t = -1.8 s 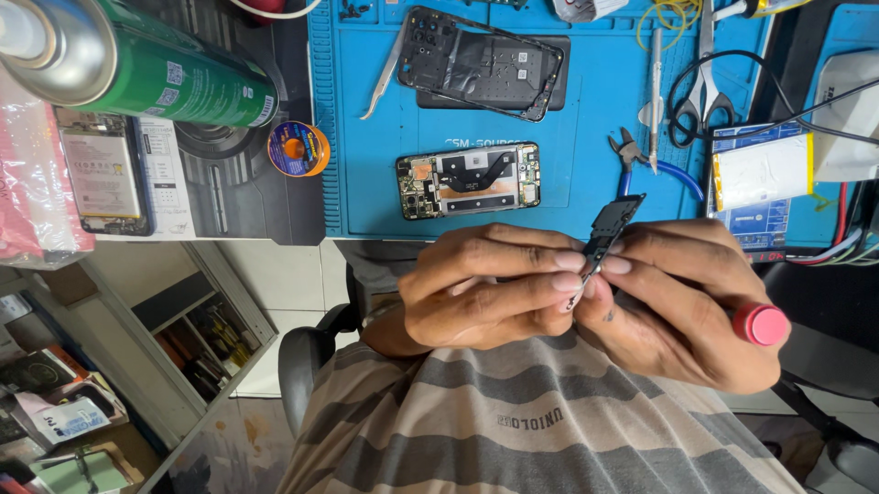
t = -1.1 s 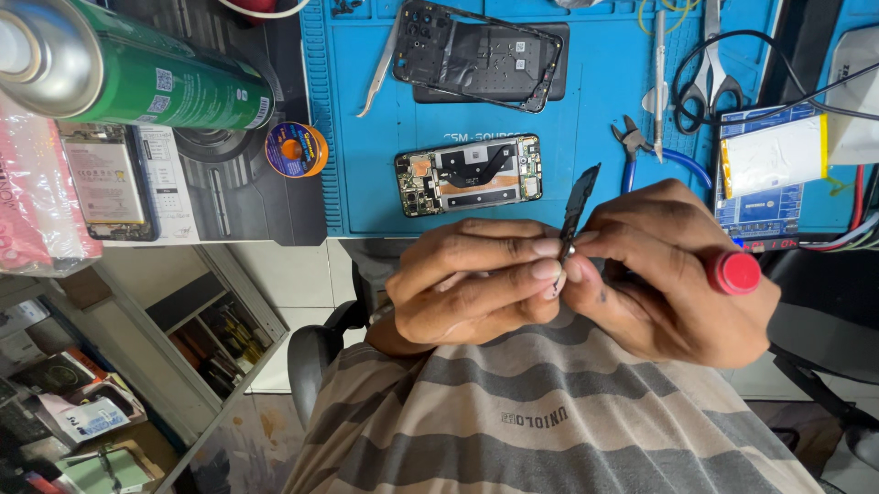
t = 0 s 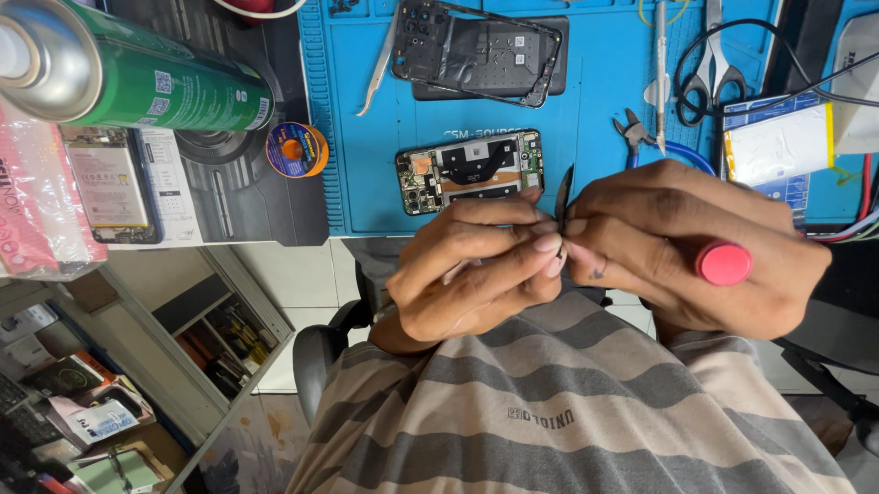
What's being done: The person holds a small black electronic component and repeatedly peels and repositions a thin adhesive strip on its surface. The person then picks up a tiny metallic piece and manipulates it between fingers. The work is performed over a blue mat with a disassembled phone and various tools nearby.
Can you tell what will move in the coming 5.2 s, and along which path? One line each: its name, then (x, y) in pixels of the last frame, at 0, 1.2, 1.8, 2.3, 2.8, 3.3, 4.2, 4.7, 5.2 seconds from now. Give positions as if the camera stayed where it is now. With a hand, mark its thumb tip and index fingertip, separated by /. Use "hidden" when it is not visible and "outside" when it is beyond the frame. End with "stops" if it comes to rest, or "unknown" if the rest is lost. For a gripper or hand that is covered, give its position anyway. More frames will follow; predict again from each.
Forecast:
small black phone speaker module: (562, 220) (578, 205) (567, 206) (566, 202) (567, 203) (570, 209) (581, 221) (581, 231) (586, 237)
precision screwdriver with red cap: (722, 263) (720, 221) (710, 228) (730, 242) (727, 246) (725, 239) (732, 246) (731, 261) (737, 274)
left hand: (565, 248)/(555, 237) (582, 276)/(563, 253) (560, 270)/(552, 261) (563, 269)/(555, 263) (573, 279)/(559, 266) (578, 273)/(545, 269) (578, 236)/(571, 229) (576, 234)/(575, 221) (590, 248)/(584, 224)
right hand: (571, 266)/(572, 223) (588, 233)/(617, 208) (566, 240)/(594, 219) (566, 237)/(603, 221) (566, 240)/(600, 227) (554, 246)/(561, 257) (588, 259)/(581, 227) (589, 275)/(595, 230) (585, 273)/(607, 229)

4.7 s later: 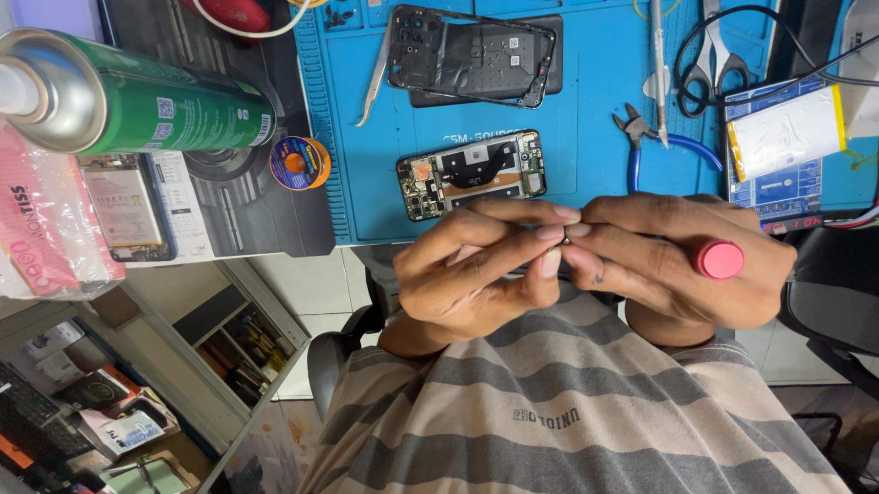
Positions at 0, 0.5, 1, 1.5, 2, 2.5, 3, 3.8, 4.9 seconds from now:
small black phone speaker module: (566, 235) (570, 240) (560, 239) (567, 245) (566, 251) (576, 292) (591, 323) (584, 320) (589, 297)
precision screwdriver with red cap: (717, 259) (723, 273) (715, 280) (811, 246) (744, 263) (733, 239) (748, 241) (753, 248) (779, 278)
tiny round metallic piece: hidden hidden hidden (650, 227) (603, 256) (622, 287) (658, 323) (654, 321) hidden
left hand: (559, 238)/(556, 226) (574, 252)/(565, 228) (558, 239)/(546, 224) (530, 208)/(519, 173) (547, 220)/(541, 200) (554, 255)/(548, 242) (543, 313)/(553, 284) (551, 324)/(546, 292) (562, 283)/(554, 254)
right hand: (578, 277)/(580, 233) (574, 275)/(592, 231) (563, 273)/(580, 239) (640, 234)/(661, 212) (599, 255)/(624, 242) (627, 287)/(642, 266) (661, 320)/(664, 295) (670, 307)/(677, 285) (638, 333)/(620, 295)

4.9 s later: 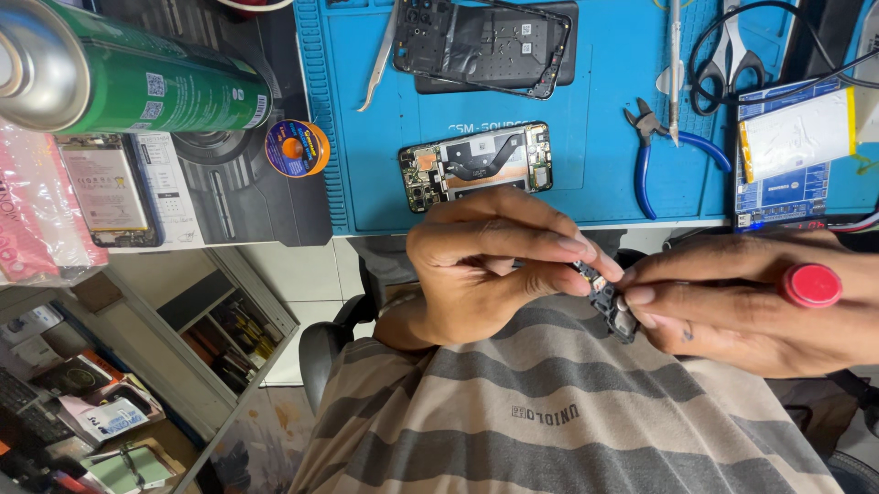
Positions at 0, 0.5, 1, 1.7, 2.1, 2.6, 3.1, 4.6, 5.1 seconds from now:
small black phone speaker module: (607, 299) (602, 279) (603, 272) (605, 302) (600, 302) (593, 302) (597, 314) (589, 334) (581, 333)
precision screwdriver with red cap: (808, 285) (756, 230) (716, 242) (656, 250) (651, 252) (637, 256) (695, 197) (683, 229) (676, 227)
tiny round metallic piece: hidden hidden hidden (599, 270) (600, 272) (586, 280) (587, 269) (559, 305) hidden
left hand: (580, 285)/(576, 255) (578, 277)/(574, 246) (581, 281)/(555, 245) (573, 324)/(562, 287) (567, 327)/(557, 286) (559, 322)/(553, 275) (549, 328)/(559, 284) (545, 332)/(538, 290) (539, 328)/(536, 282)
right hand: (653, 337)/(639, 298) (631, 282)/(631, 247) (630, 250)/(628, 233) (621, 255)/(610, 267) (621, 258)/(607, 271) (611, 266)/(593, 277) (602, 264)/(598, 241) (565, 305)/(579, 270) (553, 302)/(572, 274)

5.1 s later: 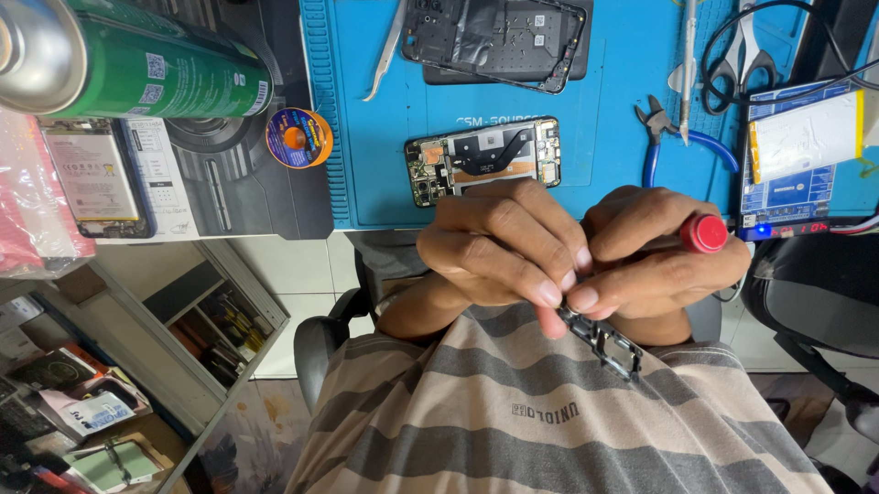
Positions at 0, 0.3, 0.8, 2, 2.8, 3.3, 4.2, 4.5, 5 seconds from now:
precision screwdriver with red cap: (702, 235) (701, 235) (699, 243) (712, 242) (692, 230) (701, 243) (682, 213) (676, 211) (671, 216)
left hand: (557, 336)/(554, 288) (560, 340)/(555, 291) (559, 345)/(555, 296) (577, 356)/(569, 315) (585, 352)/(570, 362) (570, 345)/(561, 361) (564, 327)/(574, 358) (564, 324)/(571, 353) (574, 321)/(574, 354)
right hand: (568, 307)/(590, 280) (571, 305)/(589, 278) (566, 326)/(586, 291) (583, 340)/(594, 305) (641, 335)/(615, 308) (631, 341)/(607, 319) (618, 323)/(600, 299) (624, 325)/(608, 305) (619, 320)/(601, 304)

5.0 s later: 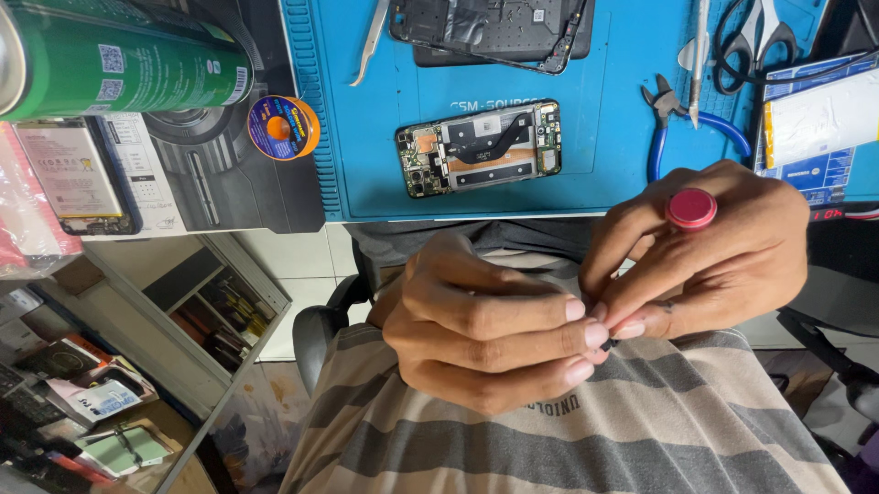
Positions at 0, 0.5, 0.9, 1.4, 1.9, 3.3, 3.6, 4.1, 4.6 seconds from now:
precision screwdriver with red cap: (689, 210) (695, 217) (695, 217) (698, 218) (710, 210) (704, 200) (695, 195) (702, 220) (719, 226)
left hand: (581, 325)/(581, 361) (590, 326)/(579, 356) (594, 330)/(579, 356) (581, 310)/(582, 347) (573, 317)/(583, 363) (576, 319)/(589, 355) (572, 304)/(584, 344) (578, 328)/(591, 344) (574, 321)/(589, 335)
right hand: (630, 321)/(610, 305) (645, 335)/(618, 315) (642, 330)/(607, 320) (647, 327)/(609, 317) (638, 321)/(614, 309) (634, 336)/(612, 296) (621, 316)/(609, 291) (652, 337)/(616, 313) (637, 333)/(613, 301)

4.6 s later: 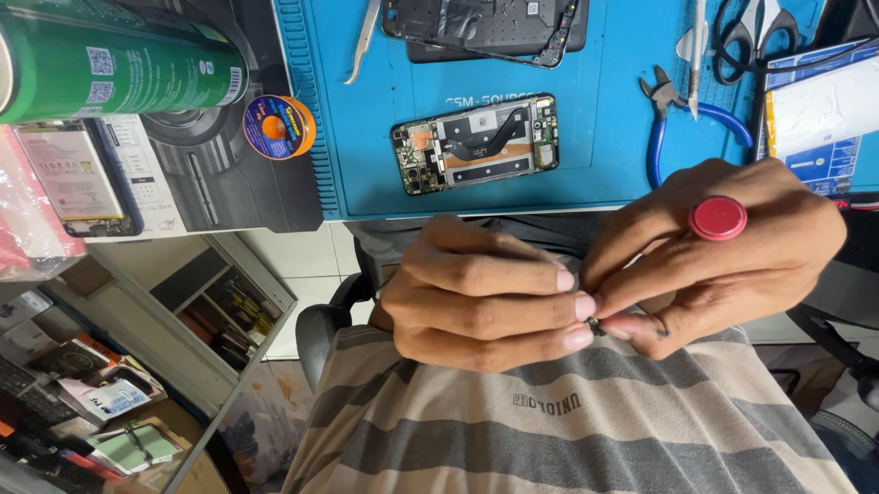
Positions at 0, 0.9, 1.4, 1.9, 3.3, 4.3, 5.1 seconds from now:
small black phone speaker module: (595, 327) (592, 332) hidden hidden (619, 317) hidden (643, 298)
precision screwdriver with red cap: (716, 221) (717, 224) (769, 222) (789, 218) (793, 218) (722, 155) (683, 167)
left hand: (568, 320)/(582, 335) (573, 315)/(579, 342) (586, 363)/(582, 364) (586, 341)/(587, 327) (591, 339)/(576, 341) (589, 324)/(582, 327) (584, 333)/(596, 316)
right hand: (633, 331)/(608, 299) (641, 328)/(611, 304) (670, 326)/(629, 309) (665, 317)/(635, 303) (662, 323)/(638, 289) (638, 302)/(643, 267) (651, 313)/(634, 288)

